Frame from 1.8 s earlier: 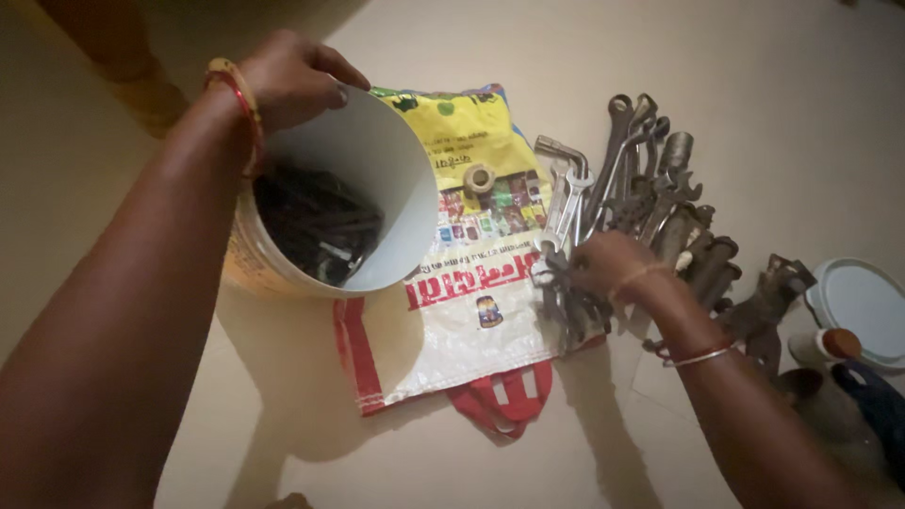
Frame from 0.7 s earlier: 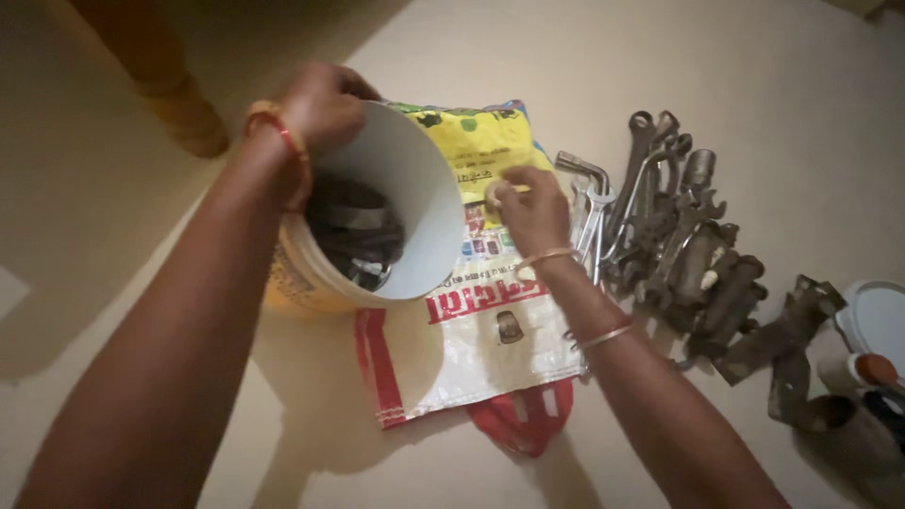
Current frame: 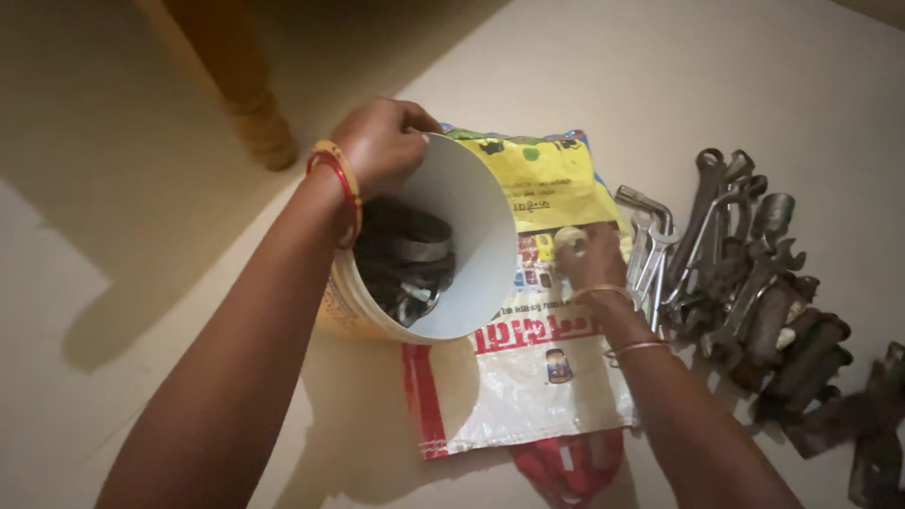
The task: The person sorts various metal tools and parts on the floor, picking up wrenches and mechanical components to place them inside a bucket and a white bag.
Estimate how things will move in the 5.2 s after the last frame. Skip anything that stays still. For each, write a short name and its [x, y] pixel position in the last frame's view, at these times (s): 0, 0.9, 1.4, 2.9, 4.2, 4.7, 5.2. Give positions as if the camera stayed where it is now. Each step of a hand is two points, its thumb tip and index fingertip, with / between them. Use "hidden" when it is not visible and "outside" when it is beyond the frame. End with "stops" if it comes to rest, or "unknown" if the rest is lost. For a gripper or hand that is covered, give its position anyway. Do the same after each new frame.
white and orange plastic bucket: [421, 240] [330, 231] [340, 232] stops
white pipe fitting: [570, 242] [240, 272] stops
black pliers and thin tools: hidden hidden hidden [604, 357] [627, 80] hidden [223, 78]
left hand: [409, 142]/[433, 133] [287, 152]/[303, 130] [291, 146]/[294, 129] [593, 345]/[609, 337] [639, 2]/[621, 48] outside [274, 10]/[283, 39]
right hand: [563, 246]/[581, 229] [397, 193]/[411, 177] [392, 205]/[419, 182] [776, 339]/[759, 325] [883, 238]/[867, 201] outside [427, 75]/[441, 53]

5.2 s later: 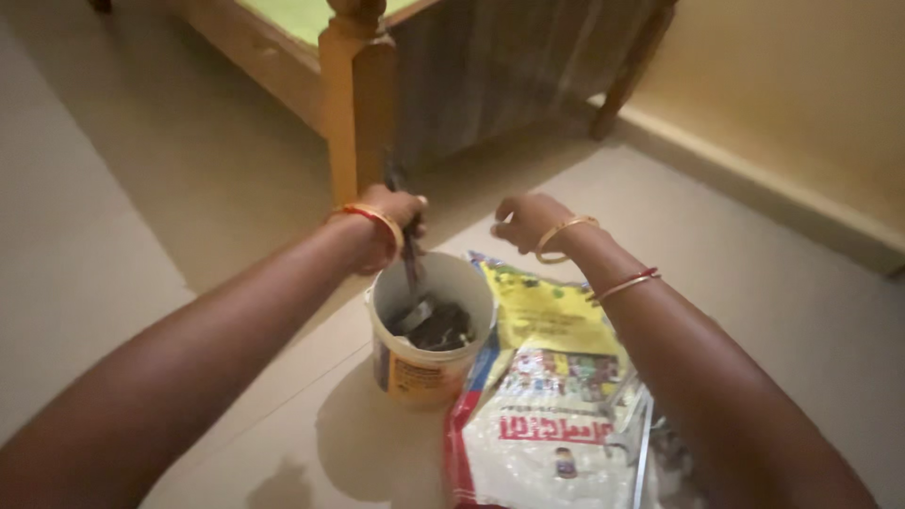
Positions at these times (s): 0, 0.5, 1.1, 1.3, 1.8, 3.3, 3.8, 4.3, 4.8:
white and orange plastic bucket: [431, 325] [439, 320] [406, 378] [419, 373] [426, 344] stops
black pliers and thin tools: [404, 226] [433, 235] [444, 252] [454, 258] [466, 312] hidden hidden hidden hidden
left hand: [423, 195]/[420, 206] [452, 245]/[442, 246] [460, 264]/[455, 251] [465, 276]/[459, 265] [453, 331]/[468, 301] [721, 390]/[680, 375] [729, 429]/[750, 401] [721, 440]/[727, 412] [716, 461]/[705, 400]
right hand: [495, 231]/[501, 220] [476, 281]/[479, 272] [449, 304]/[452, 299] [457, 310]/[453, 292] [506, 282]/[499, 277] outside/[859, 507] [779, 506]/[787, 496] outside/[785, 498] [778, 466]/[780, 452]

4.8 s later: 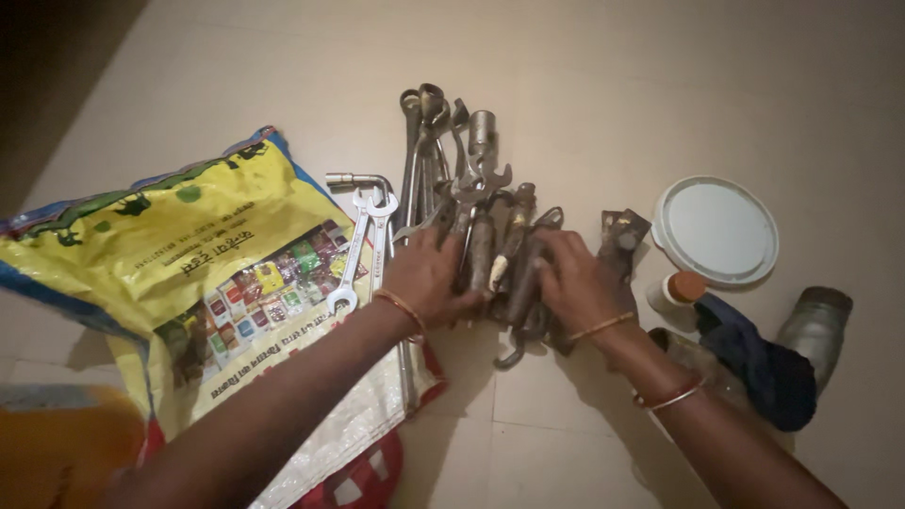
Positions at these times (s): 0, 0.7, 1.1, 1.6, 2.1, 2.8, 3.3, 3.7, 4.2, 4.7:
dark metal cylinder: [481, 254] [481, 254] [482, 251] [516, 242] [547, 246] [588, 242] stops
large open-ended wrench: [449, 264] [449, 264] [432, 253] [359, 266] [359, 251] [355, 241] [348, 235] stops
small steel wrench: hidden hidden hidden hidden hidden [471, 254] [521, 238] [557, 274] stops
left hand: [482, 300]/[454, 233] [407, 268]/[409, 261] [431, 287]/[415, 290] [342, 249]/[358, 267] [360, 269]/[362, 283] [374, 277]/[362, 261] [455, 255]/[439, 252] [436, 219]/[422, 199] [459, 249]/[458, 239] [473, 227]/[465, 206]
right hand: [540, 262]/[542, 240] [484, 262]/[483, 228] [476, 290]/[497, 270] [517, 257]/[528, 236] [531, 244]/[554, 210] [472, 219]/[486, 218] [554, 210]/[543, 215] [555, 230]/[560, 230] [551, 230]/[548, 234] [560, 230]/[556, 233]

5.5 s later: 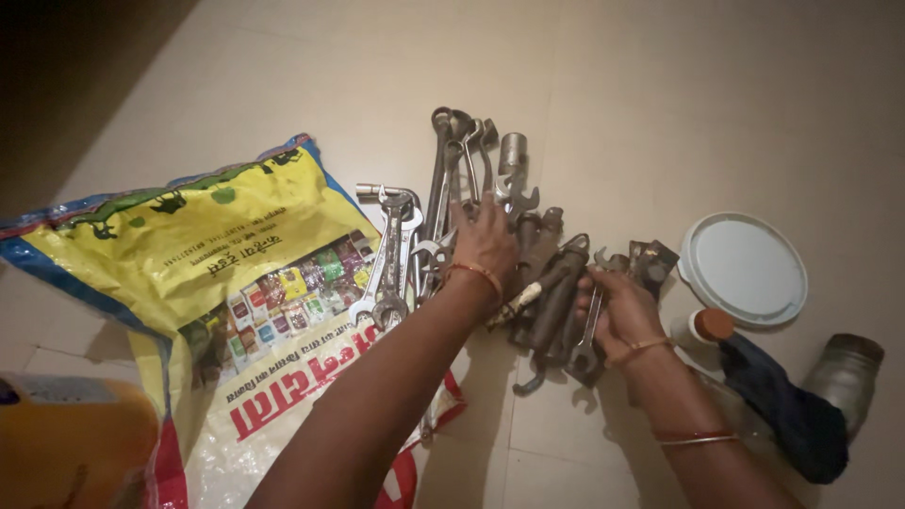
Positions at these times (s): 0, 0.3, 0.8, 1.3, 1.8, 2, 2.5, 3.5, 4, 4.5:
small steel wrench: [591, 314] [588, 314] [582, 269] [506, 254] [504, 253] [504, 246] [505, 252] [522, 240] [532, 221] [518, 243]
long steel wrench: hidden [481, 232] [457, 214] [401, 269] [406, 272] [406, 272] [406, 272] [406, 272] hidden hidden
bunch of flat spanners: [471, 249] [471, 249] [471, 249] [471, 249] [476, 232] [481, 232] [475, 231] [460, 228] [488, 229] [500, 249]
left hand: [506, 256]/[501, 237] [514, 259]/[501, 235] [481, 222]/[475, 203] [427, 204]/[409, 184] [472, 220]/[466, 199] [489, 228]/[470, 218] [468, 246]/[456, 238] [460, 216]/[455, 228] [512, 235]/[521, 249] [512, 204]/[533, 235]
right hand: [596, 269]/[592, 273] [593, 269]/[590, 273] [565, 246]/[564, 250] [507, 237]/[534, 218] [509, 241]/[532, 226] [506, 242]/[528, 228] [506, 241]/[526, 227] [537, 206]/[540, 224] [537, 183]/[534, 196] [536, 181]/[515, 188]

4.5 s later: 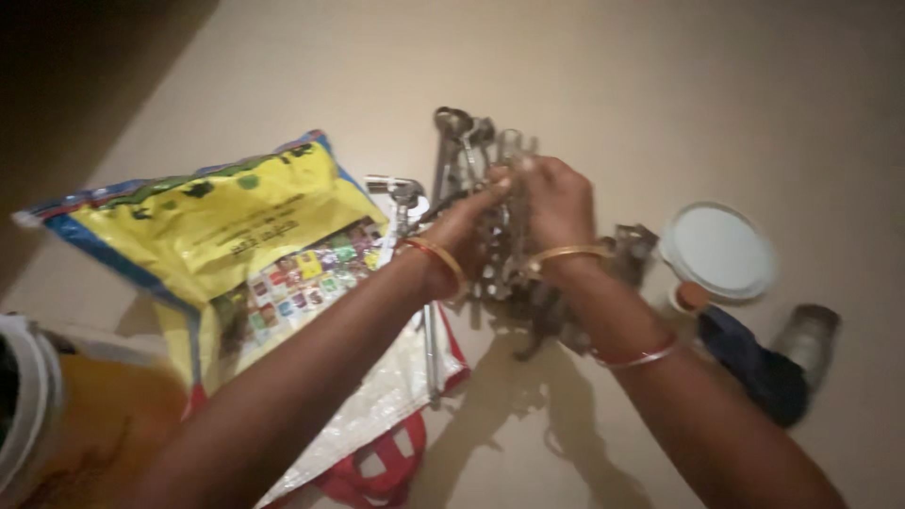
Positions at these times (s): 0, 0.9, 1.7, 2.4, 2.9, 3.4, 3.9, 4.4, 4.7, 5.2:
white and orange plastic bucket: [82, 417] [82, 417] [82, 417] [82, 417] [82, 417] [82, 417] [82, 417] outside outside outside
yellow and white printed bag: [283, 290] [283, 290] [283, 290] [283, 290] [283, 290] [283, 290] [283, 290] [283, 290] [283, 290] [328, 316]
small steel wrench: [512, 219] [284, 198] [152, 382] [83, 338] [94, 348] hidden hidden hidden hidden hidden
bunch of flat spanners: [495, 226] [275, 222] [135, 381] [70, 346] [94, 348] [170, 361] [174, 368] [124, 380] [92, 388] [30, 403]
left hand: [506, 181]/[526, 213] [299, 216]/[293, 210] [137, 415]/[159, 375] [108, 349]/[99, 351] [101, 370]/[50, 349] [180, 361]/[163, 342] [175, 393]/[178, 382] [157, 344]/[106, 325] [130, 348]/[65, 308] [246, 260]/[182, 238]
right hand: [528, 161]/[509, 168] [450, 212]/[455, 208] [163, 324]/[183, 305] [199, 318]/[222, 296] [213, 318]/[239, 300] [226, 311]/[250, 301] [233, 312]/[260, 300] [236, 316]/[257, 300] [306, 302]/[320, 285] [460, 272]/[466, 267]

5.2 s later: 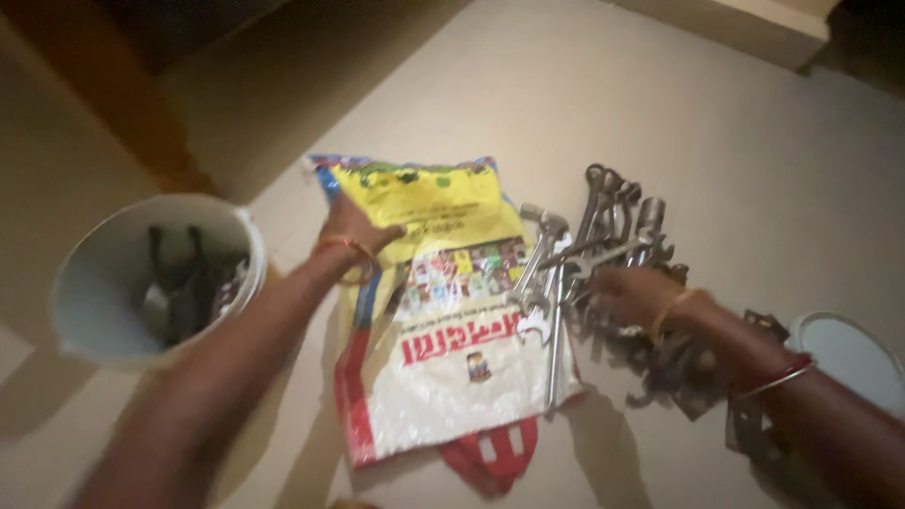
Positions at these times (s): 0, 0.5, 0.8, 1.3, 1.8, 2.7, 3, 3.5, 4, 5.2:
yellow and white printed bag: [445, 304] [479, 228] [561, 235] [690, 110] outside [721, 13] [707, 50] [546, 19] [435, 123] [351, 151]
left hand: [402, 231]/[353, 194] [468, 154]/[466, 108] [577, 164]/[602, 109] outside outside outside outside outside outside [386, 193]/[380, 192]
right hand: [599, 304]/[599, 301] [606, 280]/[605, 275] [717, 179]/[722, 185] outside outside outside unknown

